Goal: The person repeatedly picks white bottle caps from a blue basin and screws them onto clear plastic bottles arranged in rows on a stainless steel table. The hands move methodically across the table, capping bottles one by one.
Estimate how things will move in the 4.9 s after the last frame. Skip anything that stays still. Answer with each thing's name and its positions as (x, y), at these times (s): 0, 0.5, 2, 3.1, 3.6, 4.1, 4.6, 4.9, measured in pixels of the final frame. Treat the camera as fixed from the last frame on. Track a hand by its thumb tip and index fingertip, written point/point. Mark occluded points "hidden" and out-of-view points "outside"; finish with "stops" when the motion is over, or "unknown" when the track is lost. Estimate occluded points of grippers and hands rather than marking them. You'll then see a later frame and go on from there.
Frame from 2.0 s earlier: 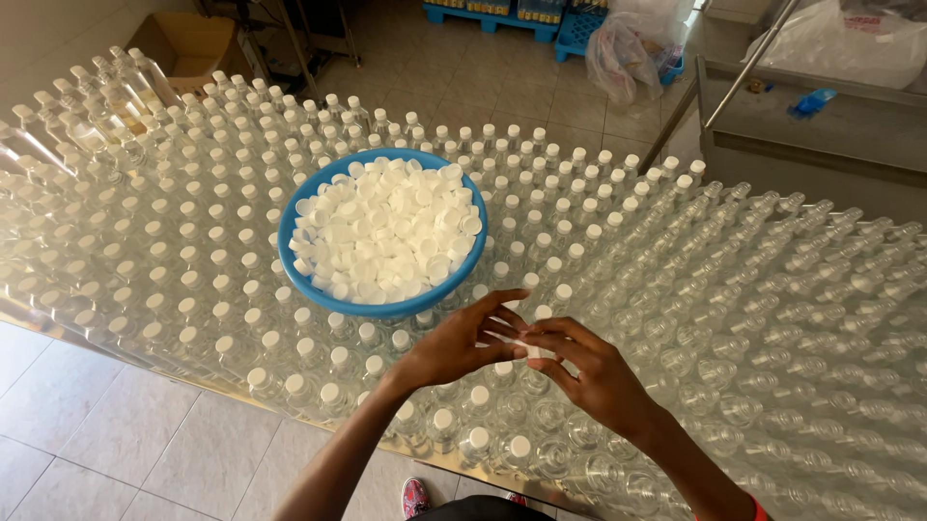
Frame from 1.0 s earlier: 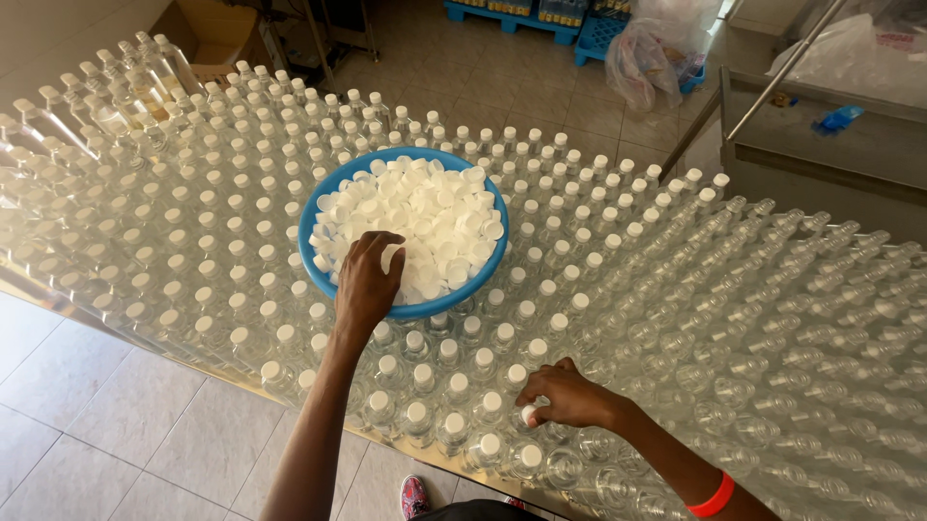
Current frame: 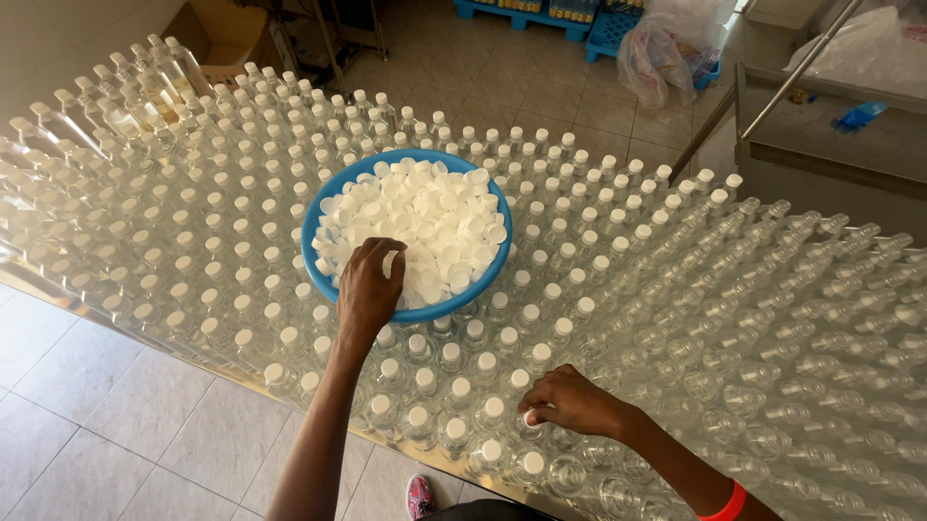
white bottle cap: hidden hidden (548, 350) (556, 390) stops
left hand: (399, 254)/(403, 250) (398, 255)/(403, 250) (548, 342)/(556, 283) (415, 255)/(414, 244) (417, 256)/(416, 246) (425, 263)/(427, 245) (457, 258)/(449, 253) (452, 259)/(451, 250)
right hand: (526, 420)/(524, 419) (526, 428)/(525, 420) (550, 354)/(544, 327) (554, 402)/(550, 391) (561, 394)/(552, 389) (557, 400)/(551, 384) (585, 376)/(576, 369) (579, 374)/(571, 365)

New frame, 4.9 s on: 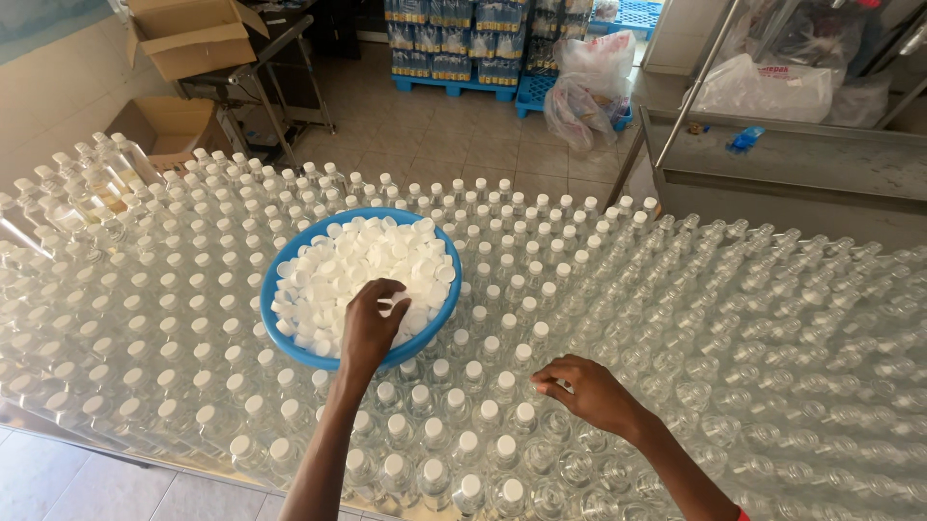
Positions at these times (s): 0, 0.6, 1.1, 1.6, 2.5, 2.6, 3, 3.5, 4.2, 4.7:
white bottle cap: (388, 302) (520, 360) (542, 381) stops
white bottle cap: hidden hidden hidden hidden hidden (419, 253) (515, 302) (561, 351) (557, 355) (556, 357)
left hand: (407, 300)/(405, 291) (515, 360)/(517, 305) (376, 299)/(379, 284) (382, 299)/(385, 286) (422, 257)/(424, 250) (419, 255)/(424, 246) (513, 296)/(511, 274) (395, 296)/(398, 284) (394, 299)/(395, 292) (395, 300)/(398, 280)
right hand: (539, 389)/(532, 383) (521, 374)/(514, 350) (544, 396)/(538, 379) (542, 397)/(538, 378) (542, 392)/(534, 375) (536, 369)/(535, 356) (514, 317)/(509, 279) (565, 360)/(556, 345) (557, 356)/(549, 355) (555, 359)/(549, 357)

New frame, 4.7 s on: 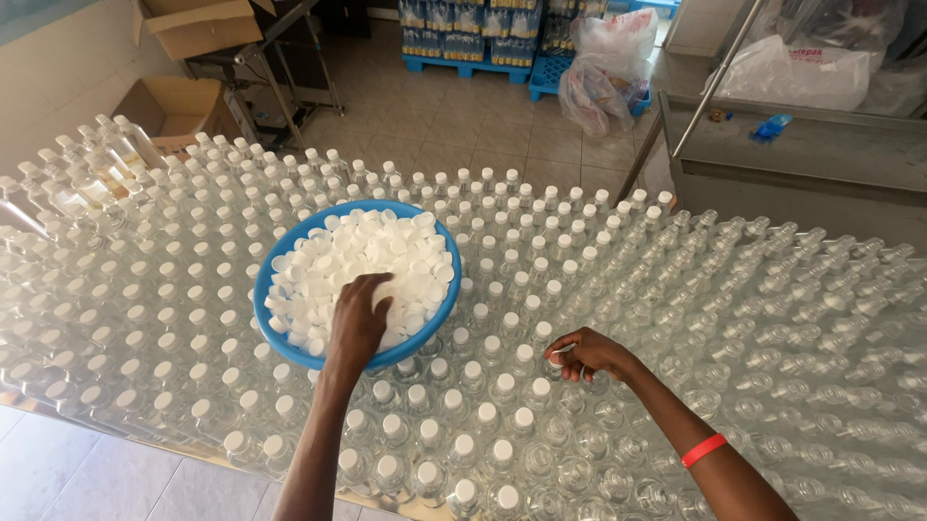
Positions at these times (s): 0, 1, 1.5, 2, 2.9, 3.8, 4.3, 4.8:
white bottle cap: hidden hidden hidden hidden (430, 278) (586, 277) (580, 292) (577, 293)
left hand: (388, 298)/(392, 277) (517, 313)/(513, 291) (375, 308)/(375, 299) (369, 304)/(368, 297) (448, 276)/(434, 276) (427, 274)/(422, 262) (389, 286)/(389, 281) (388, 288)/(390, 278)
right hand: (554, 360)/(548, 357) (551, 316)/(550, 291) (560, 319)/(562, 304) (558, 310)/(554, 308) (537, 304)/(533, 286) (585, 288)/(591, 273) (580, 297)/(577, 287) (575, 301)/(572, 286)

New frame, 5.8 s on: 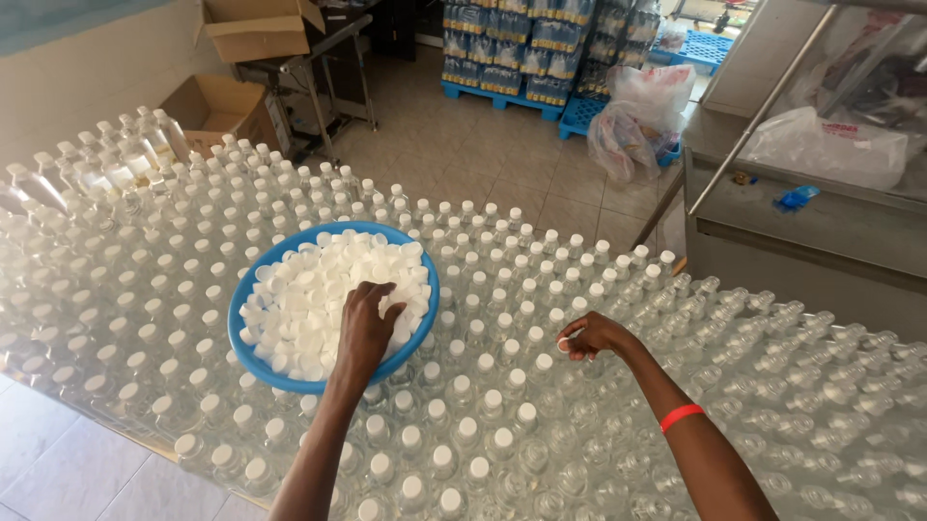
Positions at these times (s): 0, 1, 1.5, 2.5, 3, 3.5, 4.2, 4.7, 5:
white bottle cap: hidden hidden hidden hidden (366, 290) (559, 360) (608, 307) stops
left hand: (402, 305)/(394, 288) (414, 310)/(410, 292) (346, 313)/(346, 305) (325, 293)/(335, 272) (379, 294)/(367, 277) (496, 372)/(488, 334) (343, 323)/(345, 313) stops
right hand: (564, 346)/(560, 338) (582, 328)/(577, 309) (581, 332)/(578, 318) (579, 328)/(579, 322) (548, 346)/(553, 316) (560, 369)/(552, 346) (603, 312)/(605, 302) stops

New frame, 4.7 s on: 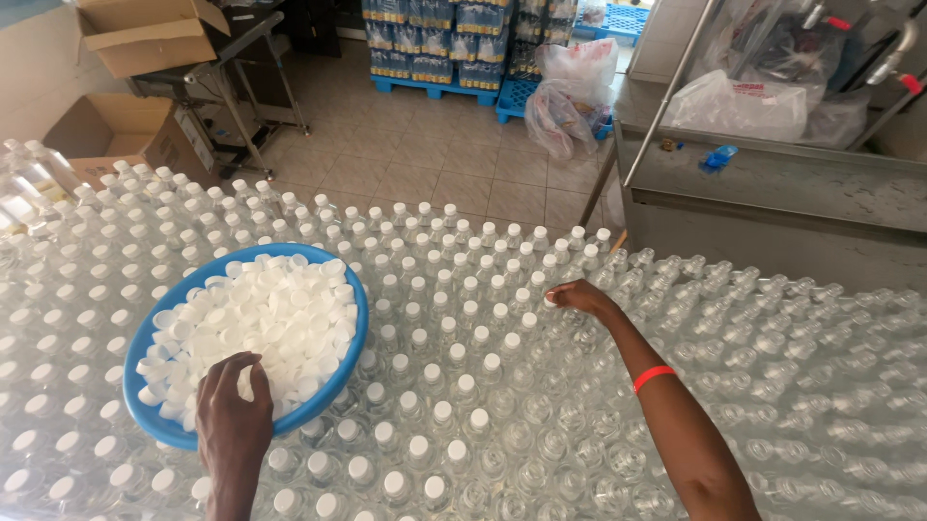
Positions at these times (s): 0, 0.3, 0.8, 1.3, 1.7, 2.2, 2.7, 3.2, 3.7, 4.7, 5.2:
white bottle cap: hidden hidden hidden (280, 328) (277, 327) (381, 344) (532, 286) (567, 282) stops
left hand: (255, 371)/(260, 360) (262, 367)/(264, 356) (294, 327)/(290, 313) (299, 328)/(287, 305) (288, 333)/(281, 309) (372, 355)/(358, 333) (294, 361)/(295, 344) (286, 362)/(289, 357) (285, 363)/(287, 360) (296, 366)/(290, 350) (340, 360)/(335, 356)
right hand: (543, 297)/(545, 297) (546, 296)/(547, 293) (549, 301)/(545, 292) (556, 317)/(554, 303) (556, 348)/(549, 333) (394, 381)/(383, 336) (522, 291)/(523, 279) (558, 288)/(557, 277) (559, 279)/(561, 286) (551, 284)/(553, 272) (391, 386)/(377, 343)

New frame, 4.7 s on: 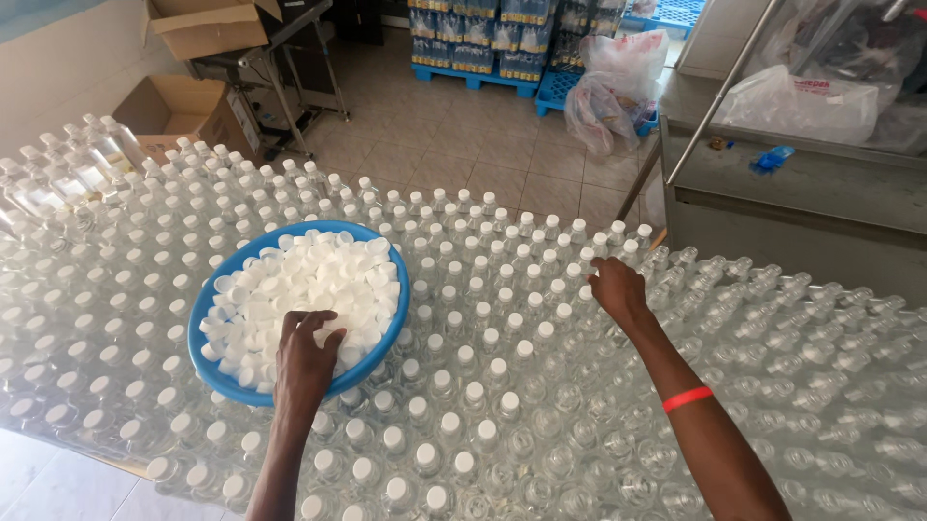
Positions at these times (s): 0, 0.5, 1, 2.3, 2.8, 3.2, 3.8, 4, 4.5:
white bottle cap: hidden (382, 318) (538, 287) (615, 258) (613, 260) (615, 263) hidden hidden hidden
left hand: (341, 333)/(335, 318) (384, 329)/(379, 326) (353, 337)/(348, 323) (307, 339)/(309, 339) (304, 340)/(309, 338) (311, 344)/(312, 336) (354, 302)/(353, 289) (382, 316)/(360, 283) (461, 351)/(451, 322)
right hand: (587, 275)/(590, 264) (431, 356)/(420, 314) (537, 300)/(528, 280) (607, 256)/(613, 256) (608, 257)/(608, 260) (609, 258)/(607, 261) (560, 308)/(554, 290) (514, 357)/(510, 333) (500, 377)/(509, 349)

